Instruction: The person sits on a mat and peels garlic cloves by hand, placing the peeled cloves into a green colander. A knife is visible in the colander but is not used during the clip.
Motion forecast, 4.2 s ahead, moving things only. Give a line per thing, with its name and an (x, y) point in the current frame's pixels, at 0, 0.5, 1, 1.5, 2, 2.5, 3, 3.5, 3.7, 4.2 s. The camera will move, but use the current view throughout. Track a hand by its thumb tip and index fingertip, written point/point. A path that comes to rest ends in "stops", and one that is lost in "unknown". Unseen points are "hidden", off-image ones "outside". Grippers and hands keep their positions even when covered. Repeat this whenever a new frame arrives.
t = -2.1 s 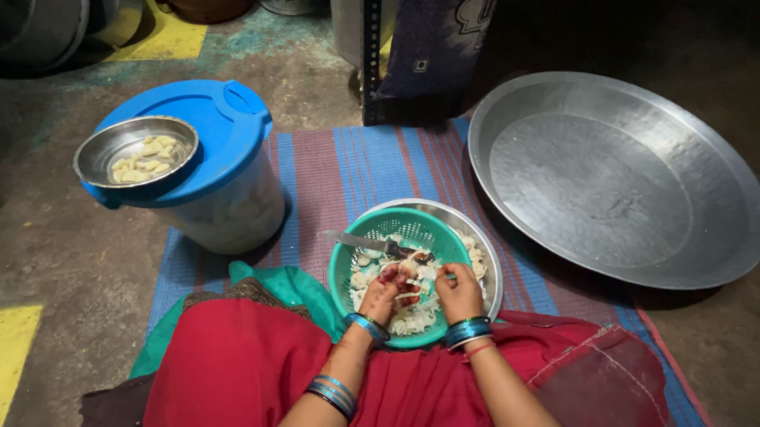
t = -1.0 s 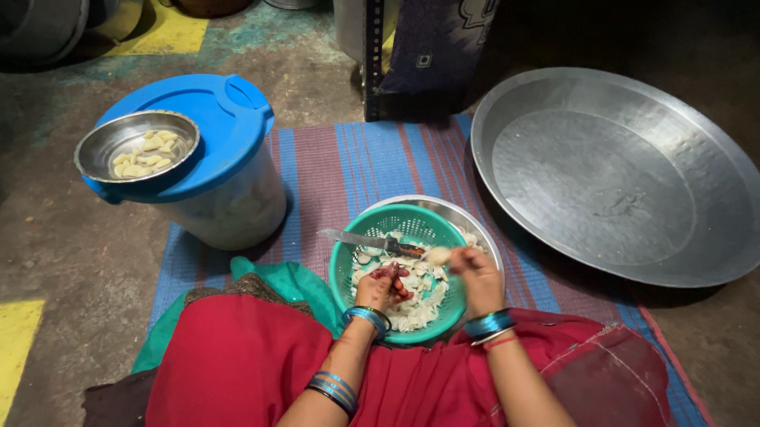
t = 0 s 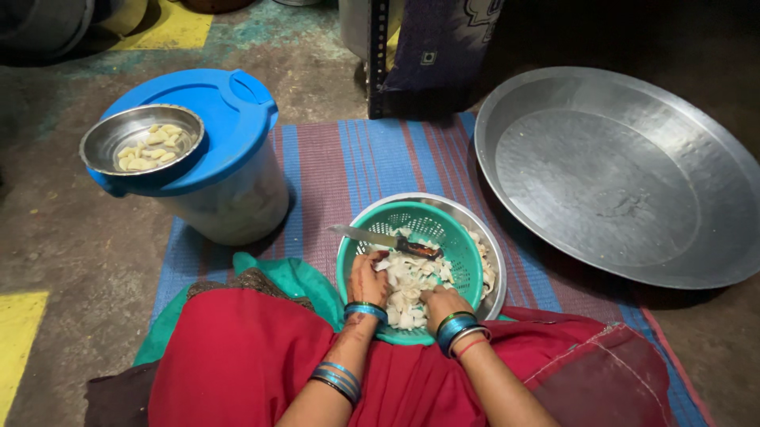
small white garlic bulb: hidden (424, 274) (419, 277) (425, 276) (414, 282) (424, 279) (413, 269) (411, 266) (397, 256) (419, 270)
left hand: (380, 270)/(384, 254) (411, 274)/(420, 265) (412, 278)/(417, 266) (416, 285)/(421, 261) (419, 285)/(412, 272) (422, 282)/(428, 266) (415, 276)/(415, 258) (401, 262)/(410, 252) (384, 253)/(397, 242) (407, 268)/(416, 259)
right hand: (434, 311)/(422, 299) (433, 270)/(432, 272) (426, 287)/(430, 287) (437, 279)/(434, 289) (423, 294)/(424, 295) (441, 272)/(437, 285) (418, 284)/(420, 285) (429, 275)/(418, 280) (449, 269)/(444, 275) (416, 277)/(418, 260)

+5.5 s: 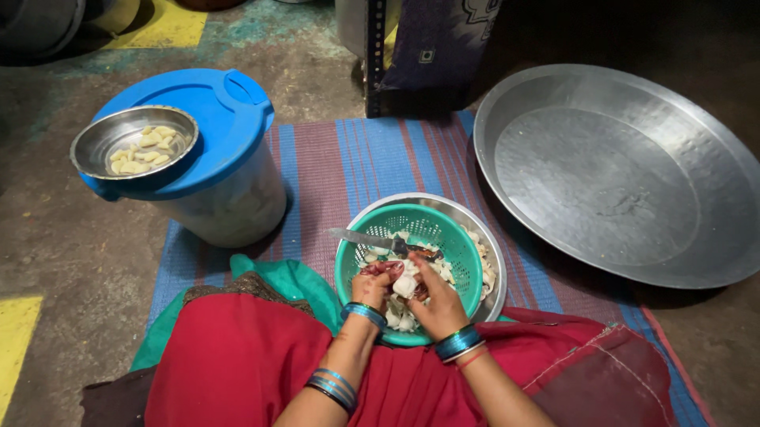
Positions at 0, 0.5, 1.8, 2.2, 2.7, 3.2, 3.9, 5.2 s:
small white garlic bulb: (406, 282) (423, 271) (413, 278) (411, 269) (416, 277) (426, 274) (407, 276) (423, 275)
left hand: (400, 269)/(397, 264) (410, 277)/(412, 270) (403, 268)/(401, 274) (411, 270)/(410, 265) (404, 268)/(403, 273) (417, 268)/(422, 256) (407, 255)/(398, 271) (413, 272)/(412, 273)
right hand: (403, 298)/(411, 254) (414, 281)/(422, 258) (407, 293)/(414, 267) (415, 282)/(421, 266) (407, 288)/(418, 266) (420, 280)/(421, 269) (409, 280)/(400, 271) (423, 281)/(423, 266)

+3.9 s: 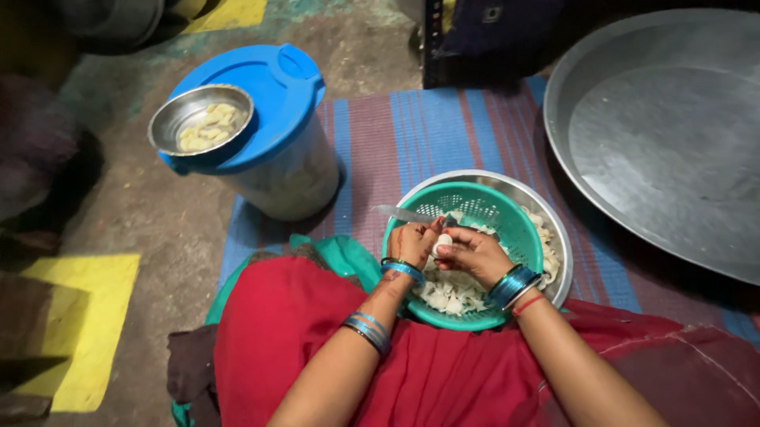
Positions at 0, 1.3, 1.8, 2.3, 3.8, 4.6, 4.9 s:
small white garlic bulb: (443, 243) (461, 243) (465, 244) (506, 222) hidden hidden hidden
left hand: (442, 221)/(434, 238) (451, 240)/(450, 241) (451, 245)/(451, 246) (427, 221)/(439, 226) (485, 251)/(477, 229) (481, 257)/(485, 238) (480, 248)/(482, 229)
right hand: (444, 248)/(436, 238) (461, 249)/(461, 234) (462, 250)/(461, 236) (493, 226)/(492, 219) (488, 245)/(491, 234) (499, 241)/(498, 246) (494, 240)/(492, 240)

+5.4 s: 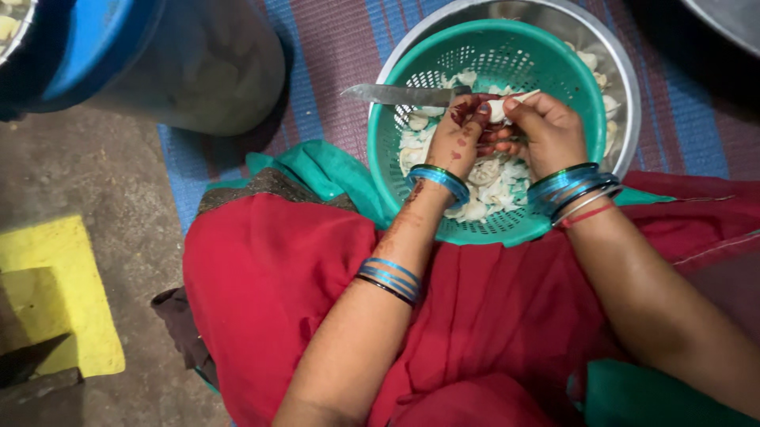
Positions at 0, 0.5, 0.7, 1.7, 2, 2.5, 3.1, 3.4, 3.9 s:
small white garlic bulb: (496, 110) (482, 112) (474, 119) (490, 114) (486, 108) (472, 115) (421, 99) (459, 110) (480, 121)
left hand: (486, 107)/(492, 102) (472, 97)/(482, 118) (460, 99)/(479, 138) (483, 114)/(498, 106) (480, 113)/(489, 91) (481, 114)/(484, 101) (413, 76)/(420, 76) (455, 93)/(458, 89) (466, 99)/(472, 103)
right hand: (514, 105)/(512, 113) (495, 112)/(498, 121) (492, 118)/(498, 119) (504, 121)/(510, 113) (523, 123)/(526, 100) (486, 131)/(488, 125) (480, 146)/(475, 150) (475, 153)/(482, 100) (483, 132)/(485, 104)

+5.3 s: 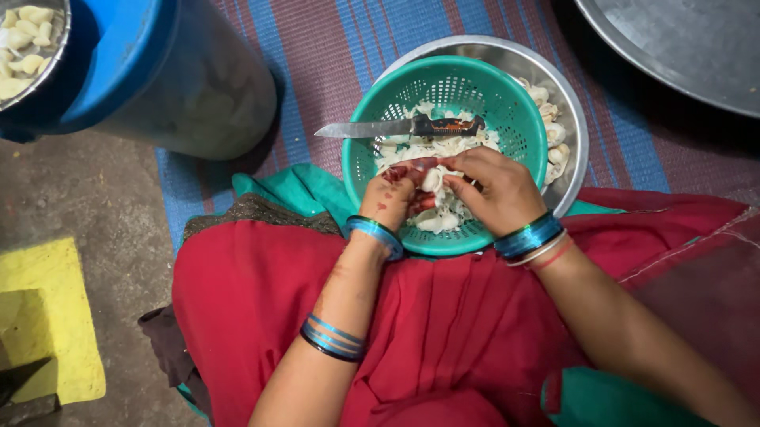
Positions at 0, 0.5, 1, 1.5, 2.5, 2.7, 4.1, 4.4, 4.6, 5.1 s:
small white garlic bulb: (435, 179) (438, 161) (456, 158) (442, 149) (442, 147) (436, 146) (443, 159) (448, 160) (439, 158) (441, 164)
left hand: (420, 174)/(432, 163) (440, 169)/(432, 155) (450, 169)/(455, 144) (434, 157)/(441, 132) (433, 154)/(437, 127) (429, 155)/(431, 129) (438, 159)/(443, 144) (432, 159)/(448, 146) (423, 158)/(439, 144) (432, 156)/(435, 151)
right hand: (447, 181)/(443, 163) (452, 169)/(457, 161) (483, 144)/(474, 154) (479, 144)/(477, 138) (474, 151)/(474, 149) (462, 153)/(457, 150) (454, 165)/(460, 162) (470, 152)/(475, 148) (470, 155)/(471, 136) (440, 171)/(438, 143)

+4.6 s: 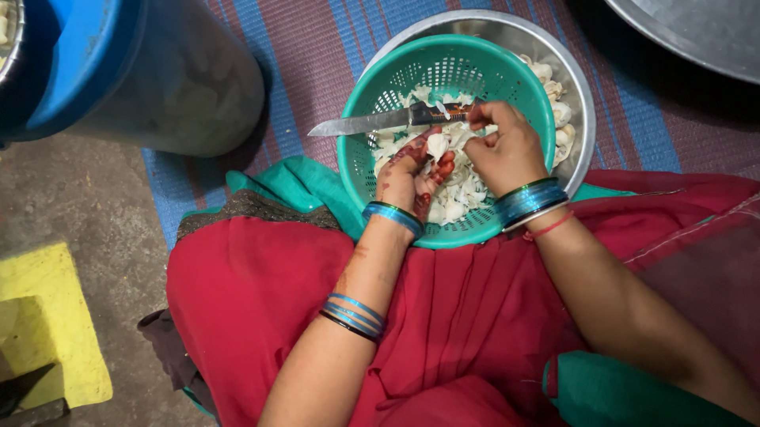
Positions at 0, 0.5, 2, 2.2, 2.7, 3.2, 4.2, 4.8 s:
small white garlic bulb: (437, 146) (439, 152) (499, 109) (592, 92) hidden hidden hidden hidden
small white garlic bulb: hidden hidden hidden hidden hidden (434, 171) (436, 143) (445, 140)
left hand: (420, 146)/(437, 131) (430, 144)/(432, 139) (439, 161)/(440, 152) (447, 212)/(432, 189) (446, 229)/(432, 192) (452, 193)/(442, 155) (445, 165)/(439, 121) (440, 149)/(440, 122)
right hand: (470, 142)/(470, 122) (438, 160)/(435, 131) (486, 129)/(494, 99) (581, 99)/(588, 81) (520, 104)/(523, 90) (451, 181)/(451, 174) (451, 155)/(455, 153) (459, 147)/(454, 157)

